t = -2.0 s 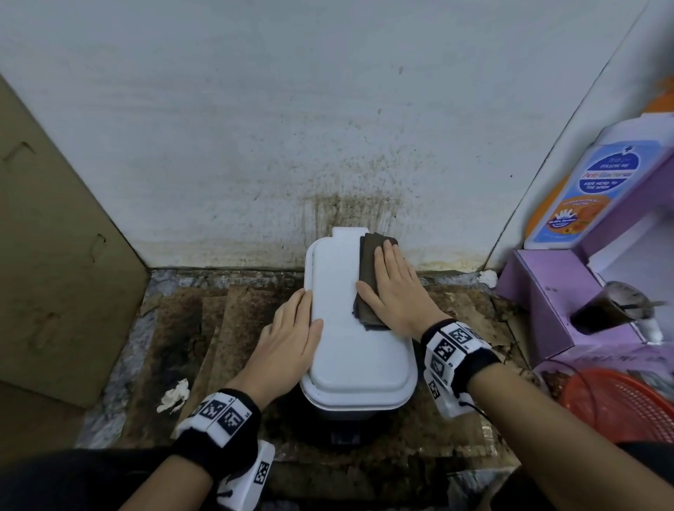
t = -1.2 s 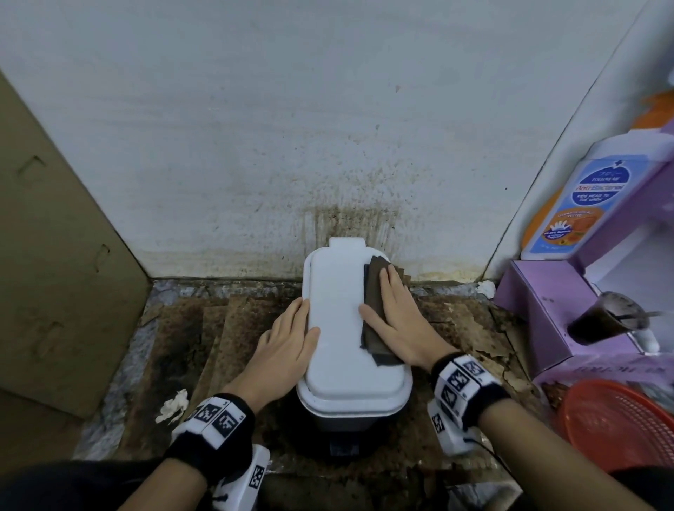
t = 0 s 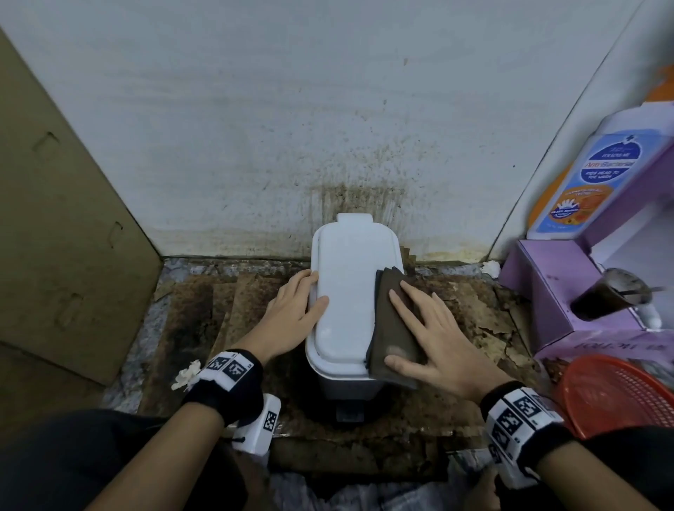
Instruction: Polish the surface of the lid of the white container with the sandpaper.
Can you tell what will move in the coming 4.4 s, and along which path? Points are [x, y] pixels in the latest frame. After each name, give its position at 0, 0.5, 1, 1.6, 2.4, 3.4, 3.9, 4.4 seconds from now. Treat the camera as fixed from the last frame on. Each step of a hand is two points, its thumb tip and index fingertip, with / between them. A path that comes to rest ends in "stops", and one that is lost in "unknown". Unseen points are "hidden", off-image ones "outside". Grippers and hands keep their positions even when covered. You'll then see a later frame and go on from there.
folded dark sandpaper: [391, 327] [365, 322] [345, 310] [344, 317] [341, 311] [360, 318] [379, 279] [384, 289]
right hand: [388, 357]/[394, 290] [339, 351]/[371, 293] [306, 336]/[360, 295] [317, 362]/[350, 303] [308, 344]/[349, 301] [336, 331]/[357, 297] [363, 269]/[372, 242] [370, 286]/[384, 252]

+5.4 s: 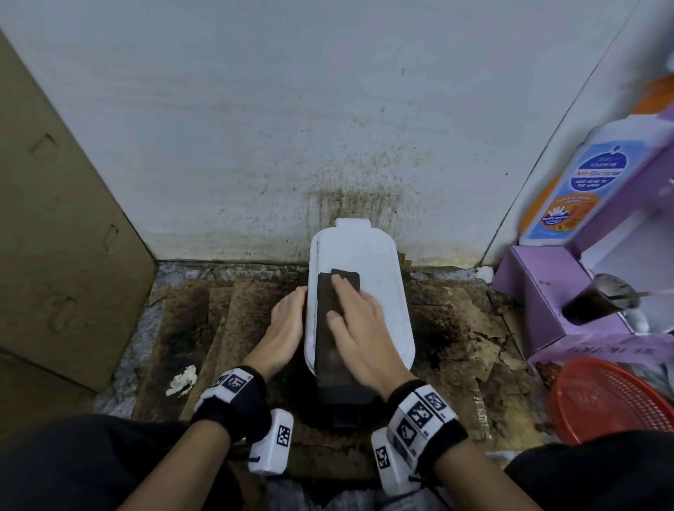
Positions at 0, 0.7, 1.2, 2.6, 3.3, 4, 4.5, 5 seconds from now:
folded dark sandpaper: [333, 325] [339, 317] [337, 328] [361, 286] [371, 306] [370, 320] [378, 320] [382, 309]
left hand: [300, 287]/[324, 291] [367, 331]/[344, 287] [355, 337]/[322, 290] [367, 293]/[372, 260] [378, 311]/[378, 274] [315, 305]/[313, 285] [331, 315]/[302, 284] [330, 313]/[309, 284]
right hand: [333, 310]/[335, 275] [394, 305]/[398, 280] [389, 305]/[399, 281] [398, 300]/[407, 278] [406, 299]/[412, 278] [363, 314]/[368, 286] [362, 340]/[379, 307] [367, 320]/[377, 287]

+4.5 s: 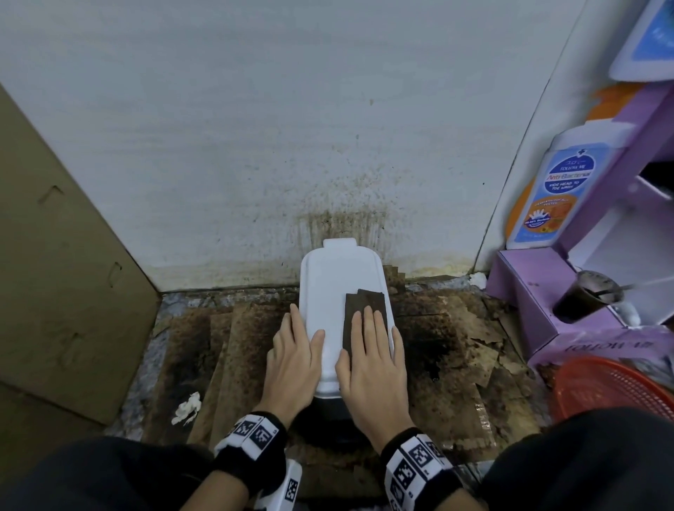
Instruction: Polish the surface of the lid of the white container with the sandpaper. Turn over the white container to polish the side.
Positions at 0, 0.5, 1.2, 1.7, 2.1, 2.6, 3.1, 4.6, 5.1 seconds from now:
white lidded container: [341, 332] [341, 332] [341, 332] [341, 332] [341, 332] [341, 332] [315, 320] [307, 321] [307, 319]
folded dark sandpaper: [362, 332] [366, 321] [351, 317] [371, 340] [376, 330] [379, 340] [345, 329] [326, 338] [324, 334]
left hand: [318, 330]/[291, 304] [317, 329]/[297, 303] [318, 330]/[302, 302] [318, 328]/[300, 302] [317, 328]/[300, 302] [304, 326]/[282, 299] [321, 314]/[322, 299] [301, 311]/[300, 290] [292, 311]/[291, 290]
right hand: [349, 353]/[363, 320] [352, 333]/[361, 301] [343, 333]/[341, 299] [362, 361]/[374, 326] [376, 319]/[393, 300] [383, 317]/[383, 308] [339, 321]/[347, 302] [330, 338]/[333, 313] [326, 330]/[328, 311]

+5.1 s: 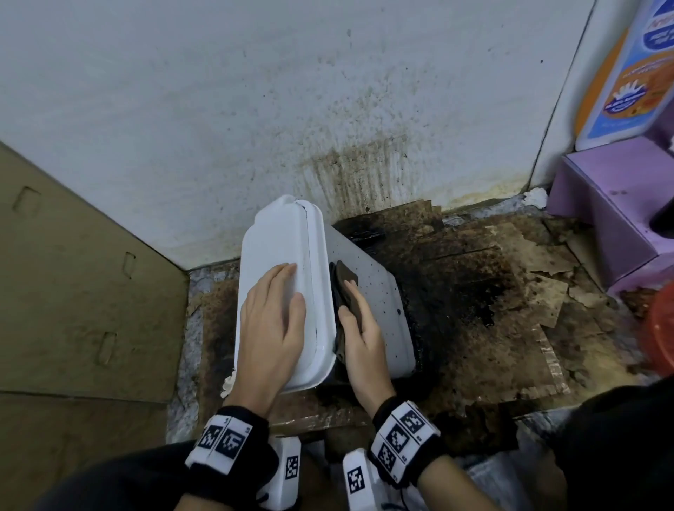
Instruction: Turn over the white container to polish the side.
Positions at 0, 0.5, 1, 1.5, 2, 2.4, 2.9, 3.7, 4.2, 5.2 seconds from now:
white lidded container: [316, 300] [304, 299] [308, 299] [301, 301] [307, 299] [310, 297] [308, 297] [308, 297] [304, 300] [296, 294]
folded dark sandpaper: [343, 311] [338, 318] [314, 314] [380, 338] [328, 318] [328, 312] [336, 321] [328, 312] [379, 336] [304, 273]
left hand: [296, 294]/[293, 265] [296, 306]/[268, 276] [291, 310]/[262, 280] [279, 313]/[252, 283] [283, 312]/[256, 282] [288, 310]/[259, 280] [280, 312]/[253, 284] stops
right hand: [344, 307]/[345, 281] [340, 324]/[341, 294] [308, 323]/[313, 290] [379, 340]/[386, 316] [325, 323]/[327, 296] [327, 321]/[325, 303] [339, 323]/[340, 293] [319, 316]/[326, 287] [378, 331]/[386, 309] [296, 266]/[301, 236]

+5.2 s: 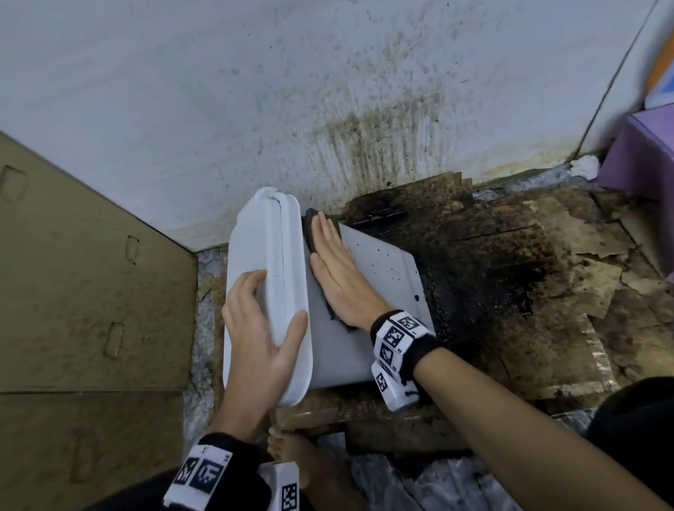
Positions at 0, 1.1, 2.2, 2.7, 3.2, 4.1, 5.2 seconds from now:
folded dark sandpaper: [323, 263] [325, 258] [355, 267] [316, 246] [391, 275] [368, 272] [342, 261]
right hand: [314, 256]/[319, 220] [320, 248]/[323, 217] [347, 256]/[362, 227] [310, 248]/[313, 213] [390, 267]/[393, 246] [370, 268]/[369, 238] [344, 257]/[339, 223]

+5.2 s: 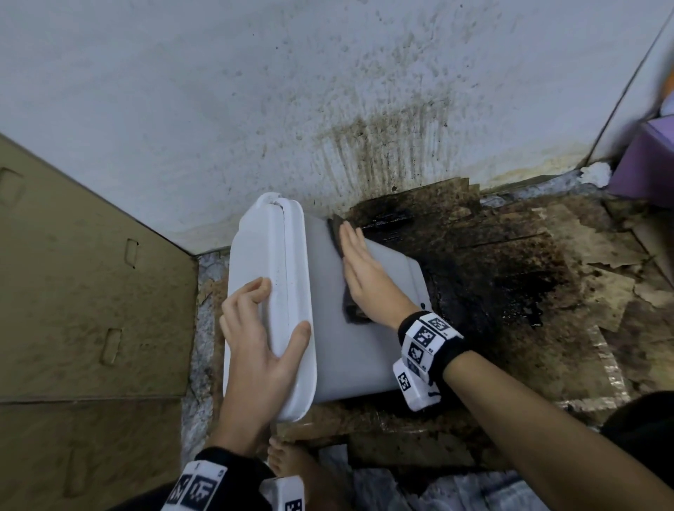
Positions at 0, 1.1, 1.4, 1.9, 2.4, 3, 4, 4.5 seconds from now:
folded dark sandpaper: [348, 270] [401, 306] [341, 309] [416, 345] [330, 325] [426, 347] [356, 333] [383, 325]
right hand: [350, 266]/[345, 231] [400, 301]/[401, 273] [339, 309]/[341, 268] [416, 350]/[417, 316] [334, 354]/[330, 310] [428, 359]/[429, 329] [370, 357]/[362, 316] [378, 341]/[382, 305]

